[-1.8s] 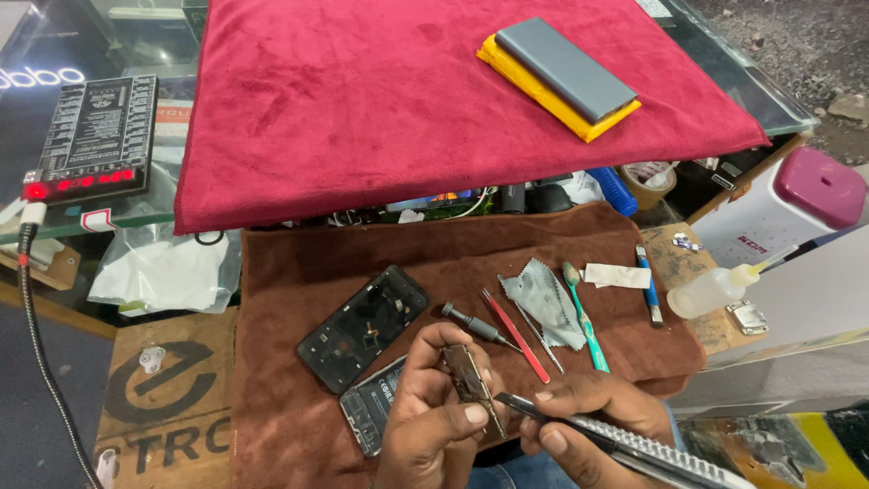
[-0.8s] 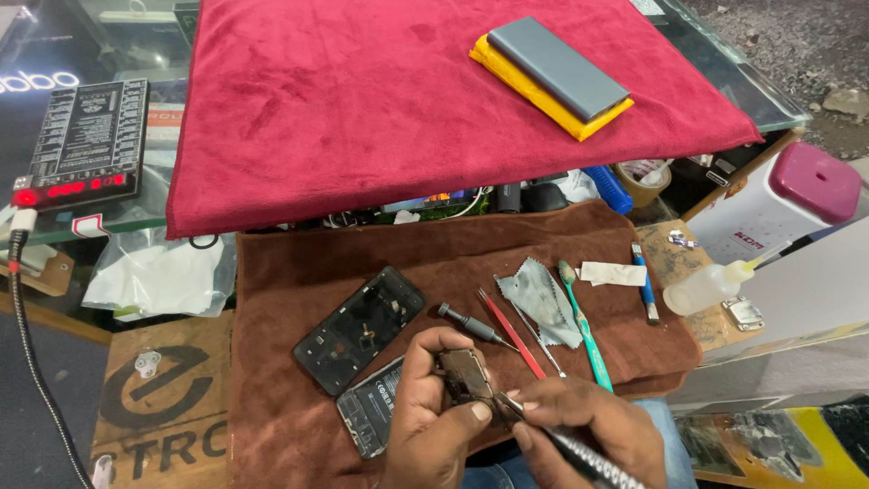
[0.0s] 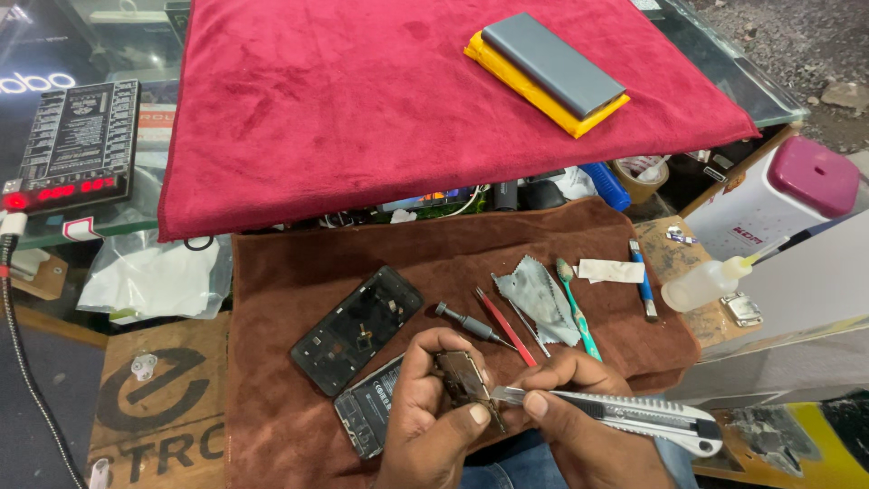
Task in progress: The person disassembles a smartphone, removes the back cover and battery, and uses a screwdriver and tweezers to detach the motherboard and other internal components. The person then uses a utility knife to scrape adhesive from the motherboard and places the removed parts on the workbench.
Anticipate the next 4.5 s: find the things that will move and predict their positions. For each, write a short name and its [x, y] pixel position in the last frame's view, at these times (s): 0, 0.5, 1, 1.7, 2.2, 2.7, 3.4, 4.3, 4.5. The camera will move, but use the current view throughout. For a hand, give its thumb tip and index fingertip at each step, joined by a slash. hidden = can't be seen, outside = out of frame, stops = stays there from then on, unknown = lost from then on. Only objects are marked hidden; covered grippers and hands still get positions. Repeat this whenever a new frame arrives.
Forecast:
white and black utility knife: [618, 412] [619, 439] [633, 431] [623, 398] [630, 434] [623, 433] [617, 396] [607, 440] [624, 418]
phone motherboard: [463, 383] [473, 384] [476, 387] [484, 389] stops
larger metal shield plate: [464, 375] [474, 376] [477, 380] [487, 381] stops
left hand: [481, 413]/[465, 344] [487, 416]/[475, 347] [487, 418]/[481, 350] [491, 418]/[488, 352] [493, 415]/[490, 349] [489, 417]/[489, 350] [498, 418]/[495, 355] stops
right hand: [537, 402]/[533, 391] [538, 414]/[543, 392] [540, 405]/[538, 391] [552, 382]/[542, 377] [541, 403]/[542, 386] [536, 405]/[539, 384] [550, 379]/[542, 371] [537, 405]/[549, 393] [536, 387]/[539, 378]

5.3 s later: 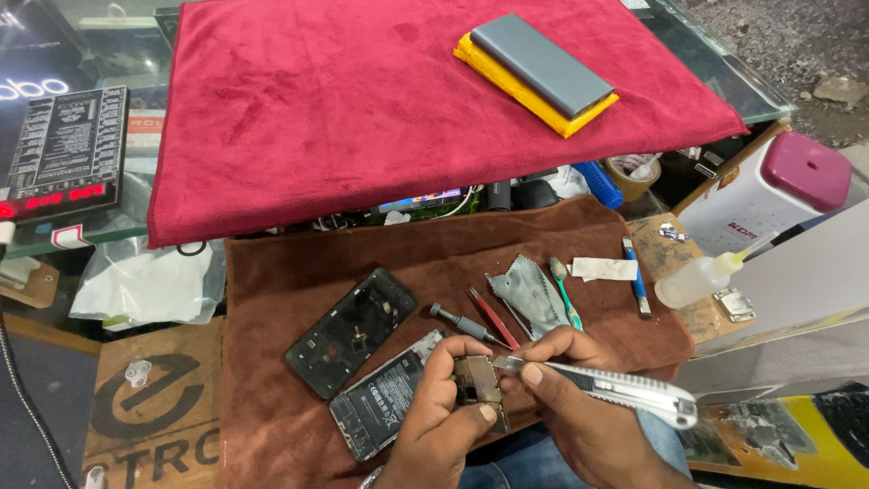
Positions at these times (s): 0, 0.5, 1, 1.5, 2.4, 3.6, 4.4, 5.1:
white and black utility knife: [604, 386] [605, 412] [596, 382] [586, 376] [538, 400] [571, 385] [564, 394] [560, 413]
phone motherboard: [478, 386] [477, 387] [482, 394] [470, 381] [464, 360] stops
larger metal shield plate: [482, 378] [482, 381] [483, 386] [462, 373] [456, 350] hidden [341, 329] [341, 329]
left hand: [484, 413]/[491, 356] [483, 411]/[491, 357] [488, 418]/[496, 362] [472, 400]/[467, 344] [460, 368]/[446, 324] [374, 343]/[363, 313] [471, 378]/[459, 329] [463, 362]/[465, 343]
right hand: [534, 372]/[531, 363] [522, 384]/[525, 370] [534, 369]/[530, 361] [529, 351]/[516, 344] [478, 390]/[496, 362] [503, 367]/[516, 352] [496, 377]/[509, 358] [495, 381]/[506, 370]

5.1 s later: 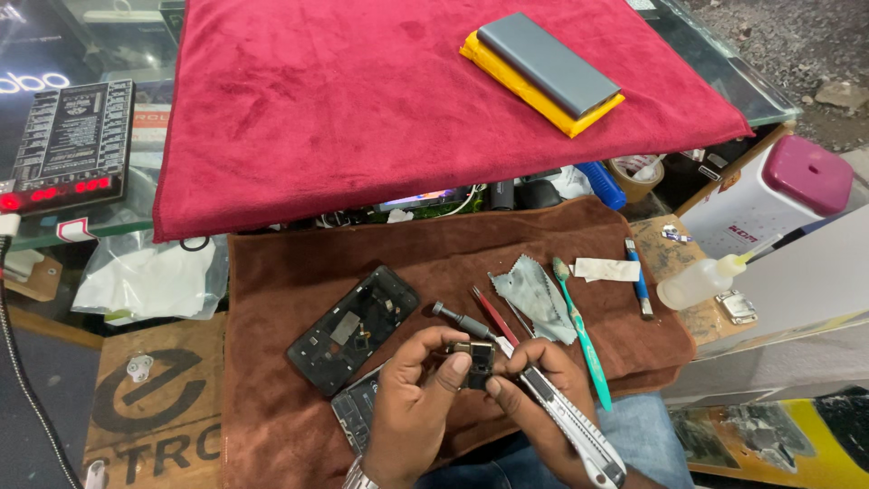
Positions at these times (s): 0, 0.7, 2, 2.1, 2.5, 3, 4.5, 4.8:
white and black utility knife: [563, 414] [567, 414] [559, 416] [561, 416] [568, 415] [566, 416] [582, 408] [586, 408]
phone motherboard: [472, 363] [476, 364] [454, 368] [454, 368] [462, 362] [461, 362] [404, 374] [455, 378]
left hand: [467, 362]/[469, 343] [470, 366]/[477, 357] [408, 363]/[430, 314] [411, 365]/[432, 313] [431, 361]/[445, 318] [424, 362]/[448, 317] [407, 366]/[394, 343] [458, 369]/[448, 328]
right hand: [498, 381]/[509, 371] [505, 373]/[509, 366] [500, 389]/[515, 365] [502, 386]/[517, 364] [510, 373]/[527, 358] [509, 374]/[526, 359] [533, 363]/[526, 346] [529, 374]/[525, 354]

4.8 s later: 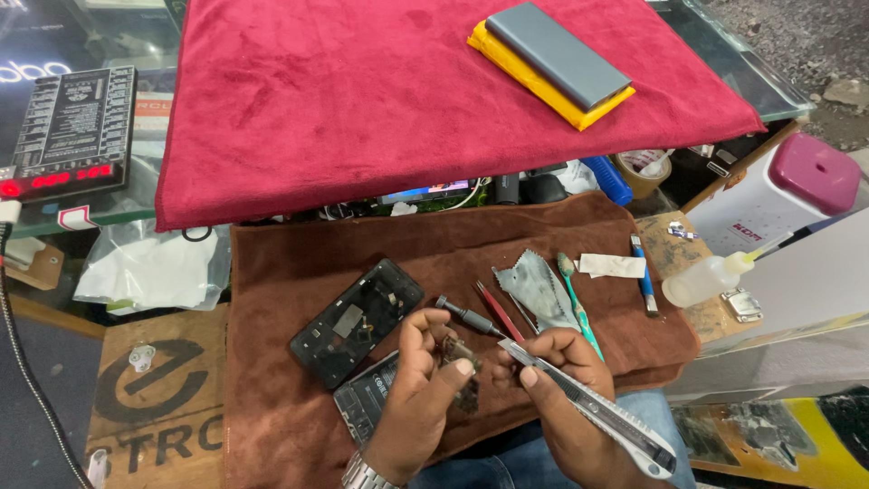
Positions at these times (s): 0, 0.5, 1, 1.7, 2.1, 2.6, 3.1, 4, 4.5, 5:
white and black utility knife: [591, 405] [596, 423] [573, 429] [588, 418] [594, 406] [583, 376] [579, 356] [579, 398] [581, 393] [580, 371]
phone motherboard: [459, 374] [470, 375] [470, 371] [469, 375] [469, 374] [469, 374] [482, 373] stops
smaller metal shield plate: hidden [479, 367] [478, 365] [480, 367] [481, 367] [481, 362] [489, 360] [477, 346] stops
left hand: [461, 365]/[452, 323] [468, 366]/[478, 342] [464, 361]/[478, 339] [465, 358]/[480, 339] [466, 358]/[480, 339] [470, 358]/[482, 344] [484, 365]/[491, 343] [481, 360]/[475, 334] stops
right hand: [533, 370]/[529, 350] [522, 396]/[523, 375] [511, 398]/[516, 378] [520, 392]/[522, 373] [525, 385]/[527, 372] [526, 362]/[518, 354] [533, 343]/[523, 343] [515, 369]/[511, 354] [513, 367]/[512, 352] [529, 355]/[520, 341]

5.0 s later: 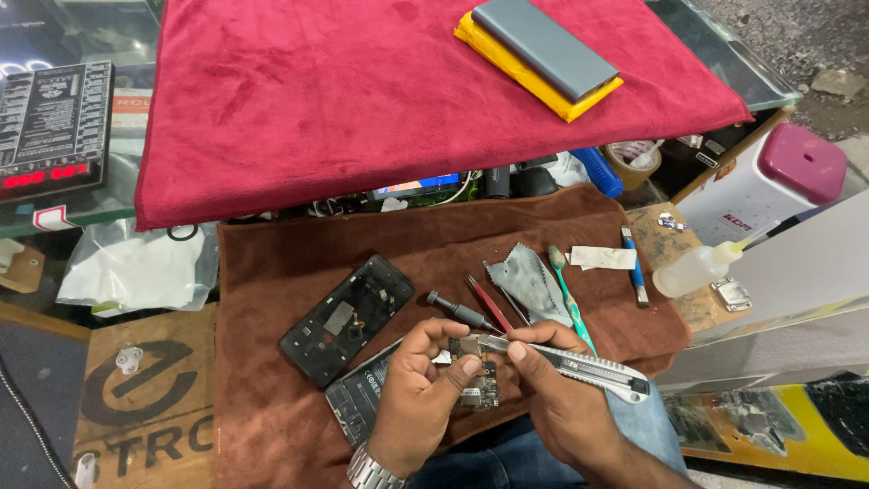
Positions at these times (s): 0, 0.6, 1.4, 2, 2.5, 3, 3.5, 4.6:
white and black utility knife: [573, 365] [588, 386] [571, 365] [555, 375] [575, 368] [576, 366] [575, 366] [568, 381]
phone motherboard: [474, 372] [449, 359] [485, 354] [480, 375] [480, 333] [481, 331] [481, 332] [476, 338]
smaller metal shield plate: [470, 346] [434, 340] [338, 320] [346, 314] stops
left hand: [475, 357]/[471, 331] [446, 339]/[447, 339] [348, 336]/[329, 304] [469, 349]/[478, 345] [446, 336]/[461, 318] [452, 342]/[460, 321] [453, 348]/[460, 327] [454, 352]/[451, 333]
right hand: [522, 350]/[513, 336] [529, 340]/[512, 330] [502, 348]/[517, 338] [493, 369]/[503, 349] [512, 343]/[522, 329] [518, 337]/[528, 324] [518, 336]/[530, 323] [507, 347]/[520, 336]

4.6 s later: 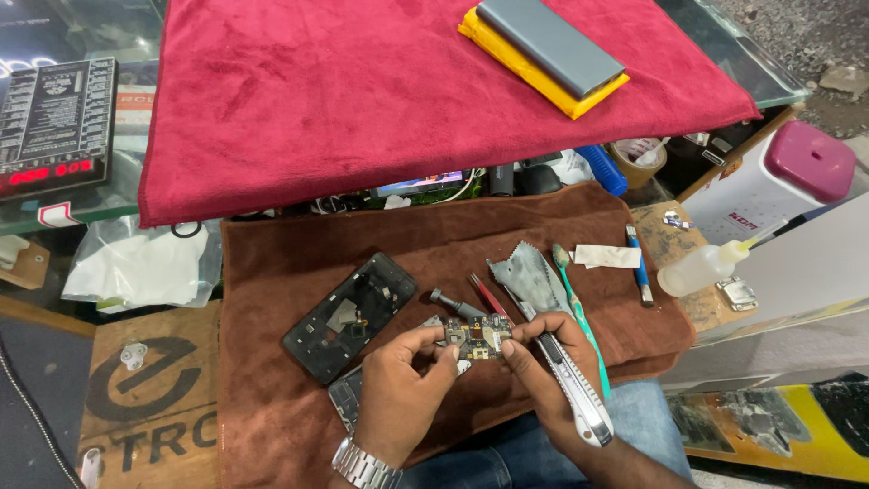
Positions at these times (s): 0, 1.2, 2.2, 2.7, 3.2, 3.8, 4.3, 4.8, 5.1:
white and black utility knife: [570, 380] [571, 373] [569, 380] [601, 357] [594, 358] [584, 360] [581, 362] stops
phone motherboard: [478, 337] [483, 334] [468, 338] [530, 297] [526, 301] [513, 309] [507, 314] stops
left hand: [455, 350]/[452, 332] [458, 350]/[459, 331] [442, 332]/[445, 333] [397, 328]/[389, 319] [439, 398]/[403, 329] [427, 341]/[421, 335] [425, 334]/[417, 335] [423, 336]/[417, 337] [434, 337]/[422, 339]
right hand: [508, 346]/[522, 334] [513, 338]/[525, 328] [507, 346]/[521, 331] [549, 321]/[569, 309] [544, 324]/[562, 311] [534, 328]/[549, 316] [530, 329]/[544, 318] stops

